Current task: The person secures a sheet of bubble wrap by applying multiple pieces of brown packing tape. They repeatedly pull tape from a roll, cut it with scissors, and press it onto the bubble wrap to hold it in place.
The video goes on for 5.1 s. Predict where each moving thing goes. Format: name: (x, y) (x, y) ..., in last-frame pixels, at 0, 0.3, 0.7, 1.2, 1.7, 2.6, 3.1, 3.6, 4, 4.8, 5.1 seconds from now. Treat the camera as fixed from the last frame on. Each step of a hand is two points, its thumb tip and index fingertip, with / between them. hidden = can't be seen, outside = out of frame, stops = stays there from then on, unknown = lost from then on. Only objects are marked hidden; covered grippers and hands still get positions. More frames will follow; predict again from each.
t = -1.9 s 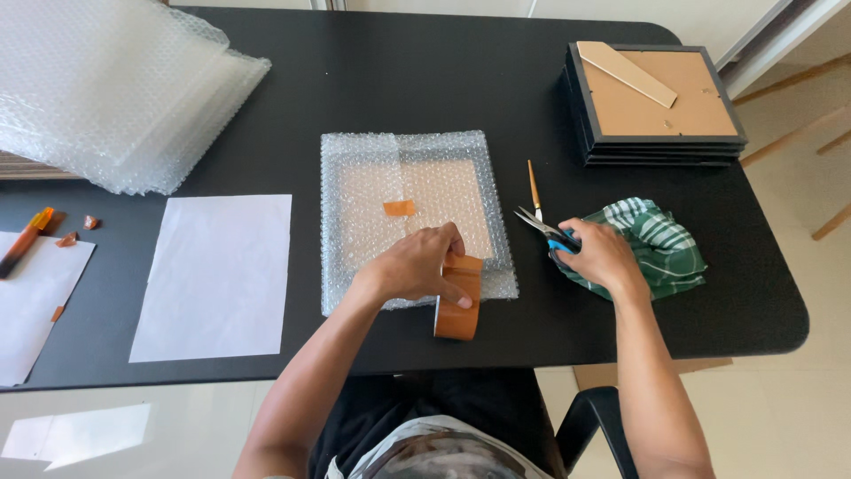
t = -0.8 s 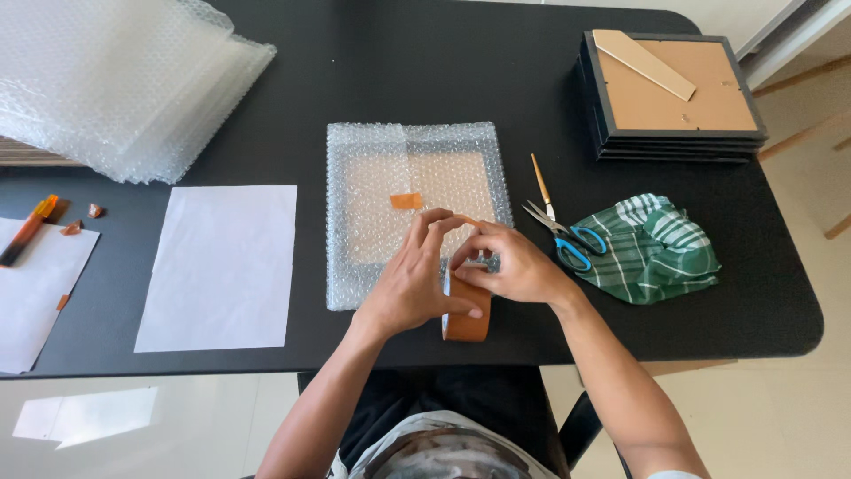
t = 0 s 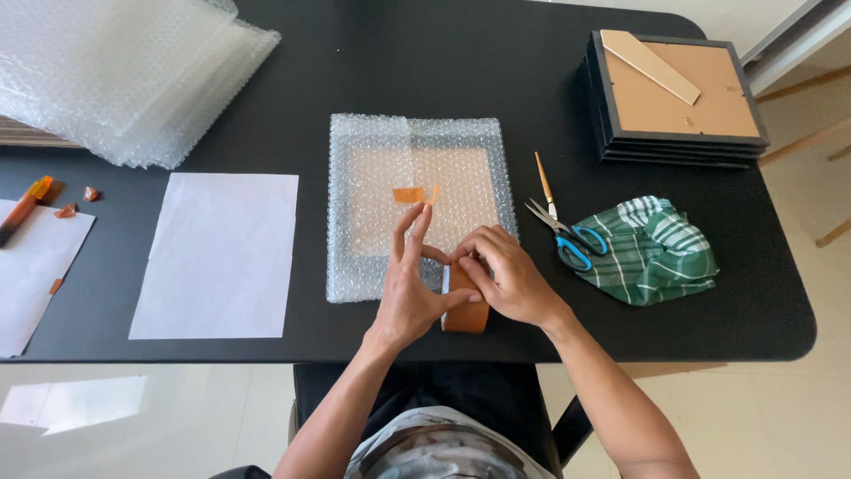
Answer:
brown packing tape roll: (465, 298) (465, 300) (466, 300) (466, 297) (462, 295) (461, 300) (462, 302) (462, 302) (461, 298) (589, 189) (587, 191)
short strip of brown tape: (435, 196) (434, 200) (431, 199) (429, 200) (417, 195) (441, 199) (439, 202) (440, 204) (435, 200) (396, 232) (413, 251)
left hand: (480, 302)/(426, 203) (480, 301)/(426, 208) (479, 301)/(425, 209) (481, 303)/(425, 211) (474, 302)/(413, 207) (479, 300)/(444, 207) (474, 300)/(437, 207) (479, 303)/(438, 208) (475, 307)/(435, 211) (406, 260)/(391, 230) (406, 261)/(392, 225)
right hand: (456, 262)/(456, 263) (460, 265)/(455, 257) (464, 269)/(461, 264) (453, 269)/(460, 264) (487, 291)/(510, 254) (465, 262)/(470, 261) (474, 268)/(469, 268) (467, 272)/(466, 267) (500, 235)/(497, 253) (566, 218)/(582, 213) (559, 214)/(579, 184)

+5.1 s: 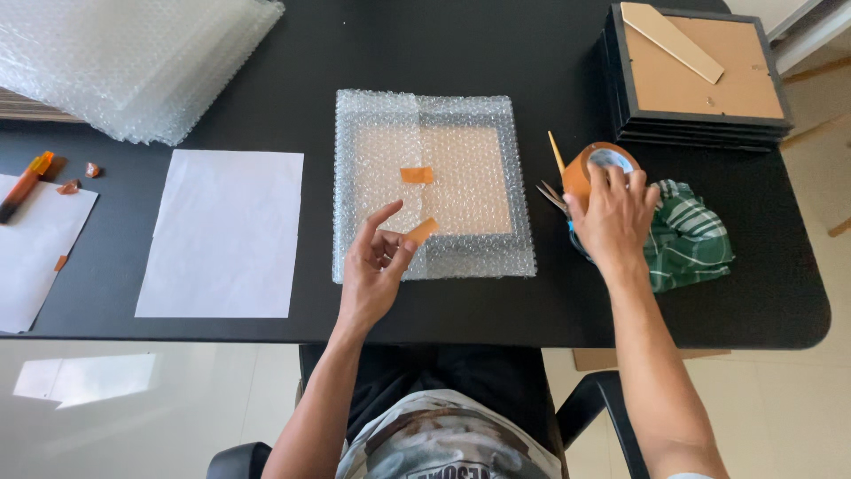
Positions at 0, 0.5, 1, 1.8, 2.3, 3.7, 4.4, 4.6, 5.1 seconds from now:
short strip of brown tape: (420, 233) (462, 246) (561, 202) (423, 284) (409, 239) (380, 221) (405, 247) (400, 259) (397, 245)
left hand: (414, 242)/(399, 205) (419, 269)/(403, 225) (361, 263)/(323, 237) (374, 271)/(339, 247) (370, 306)/(373, 270) (384, 261)/(378, 260) stops
right hand: (571, 198)/(593, 166) (468, 246)/(471, 248) (509, 254)/(567, 199) (425, 284)/(421, 276) (415, 276)/(410, 239) (396, 263)/(384, 220) (402, 256)/(404, 244) (401, 269)/(404, 260) (395, 260)/(401, 250)

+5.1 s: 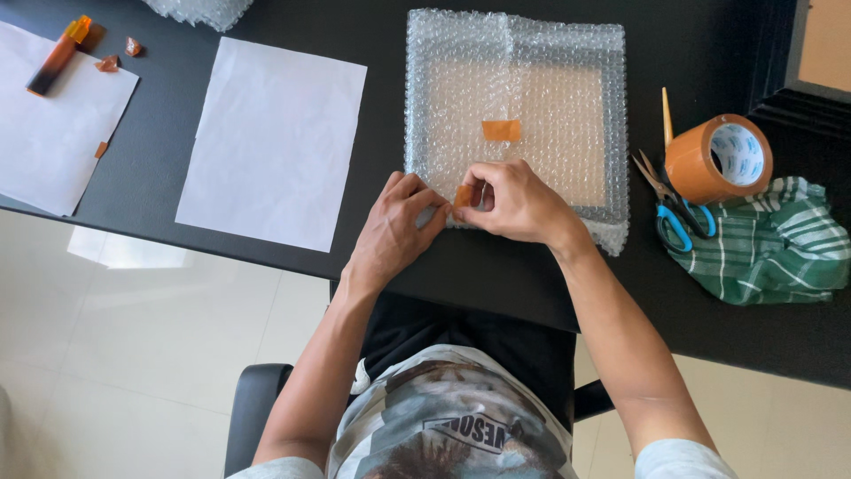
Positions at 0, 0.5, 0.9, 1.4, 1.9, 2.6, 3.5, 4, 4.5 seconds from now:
left hand: (450, 208)/(441, 210) (457, 224)/(446, 208) (454, 223)/(447, 206) (455, 223)/(449, 206) (452, 219)/(446, 203) (449, 222)/(444, 204) (462, 240)/(448, 190) (434, 219)/(427, 173) (553, 245)/(546, 224)
right hand: (458, 214)/(466, 203) (455, 214)/(462, 191) (459, 211)/(479, 154) (462, 223)/(478, 159) (466, 215)/(453, 204) (469, 217)/(457, 180) (474, 246)/(494, 183) (586, 249)/(578, 229) (599, 251)/(591, 243)

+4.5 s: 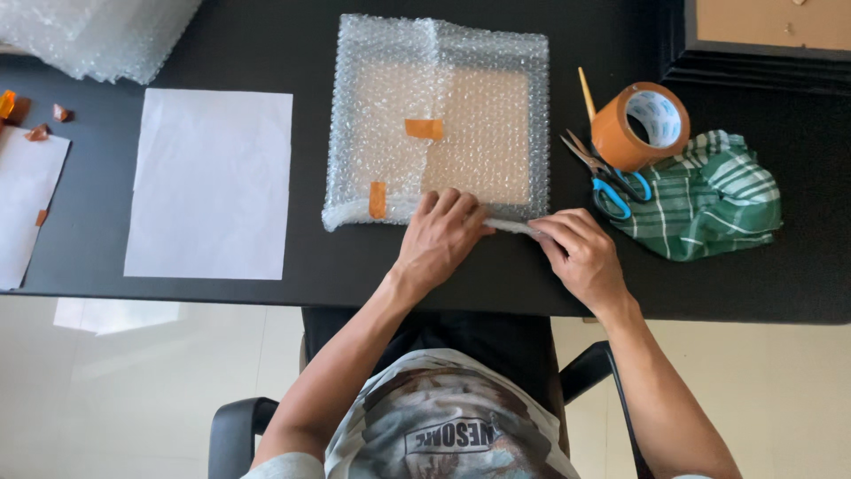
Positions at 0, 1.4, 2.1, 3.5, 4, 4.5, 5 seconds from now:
brown packing tape roll: (640, 126) (628, 101) (526, 140) (508, 143) stops
left hand: (494, 233)/(483, 214) (500, 216)/(505, 217) (487, 165)/(511, 139) (505, 153)/(492, 151) (501, 159)/(505, 138) (497, 149)/(502, 150) (503, 147)/(505, 152)
right hand: (536, 231)/(526, 225) (595, 141)/(627, 131) (500, 186)/(516, 161) (495, 184)/(501, 172) stops

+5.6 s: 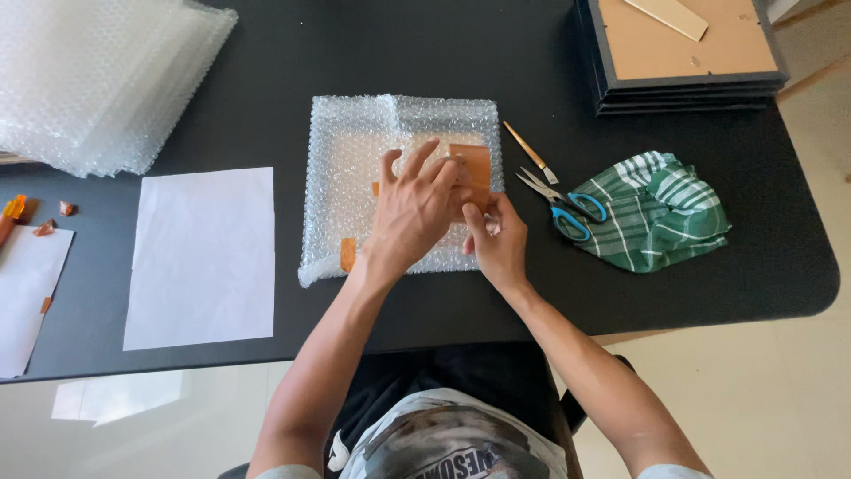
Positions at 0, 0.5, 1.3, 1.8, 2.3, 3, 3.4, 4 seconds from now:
blue-handled scissors: (561, 204) (561, 204) (561, 204) (561, 204) (556, 207) (607, 199) (554, 173) (522, 156)
left hand: (462, 191)/(455, 182) (450, 179)/(457, 152) (455, 173)/(452, 171) (457, 195)/(460, 151) (459, 189)/(460, 138) (455, 183)/(464, 130) stops
right hand: (470, 206)/(472, 202) (469, 217)/(496, 188) (459, 206)/(469, 202) (476, 200)/(491, 179) (564, 231)/(565, 216) (614, 227)/(615, 204) (553, 213)/(574, 170) (521, 181)/(541, 144)

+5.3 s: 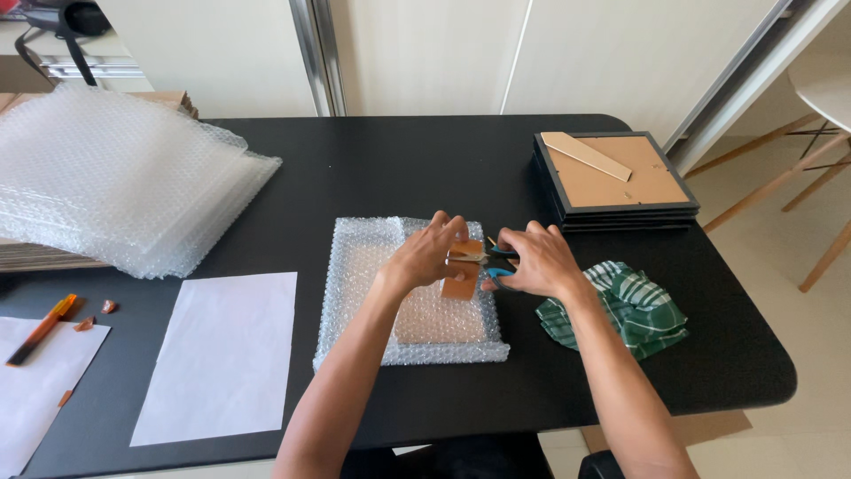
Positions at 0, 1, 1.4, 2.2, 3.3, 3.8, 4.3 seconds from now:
brown packing tape roll: (461, 271) (461, 269) (462, 270) (458, 269) (464, 269) (534, 236) (534, 250)
blue-handled scissors: (488, 259) (563, 288) (576, 300) stops
short strip of brown tape: (465, 245) (470, 239) (472, 235) (456, 239) (433, 236) (436, 278) (475, 307)
left hand: (459, 283)/(461, 239) (455, 278)/(461, 233) (458, 278)/(466, 231) (454, 279)/(449, 229) (438, 262)/(434, 231) (432, 317)/(430, 282) (454, 340)/(468, 301)
right hand: (486, 284)/(503, 256) (561, 295)/(571, 282) (464, 267)/(467, 253) (466, 257)/(473, 257) (455, 273)/(483, 240) (519, 262)/(517, 228) (480, 304)/(487, 301)

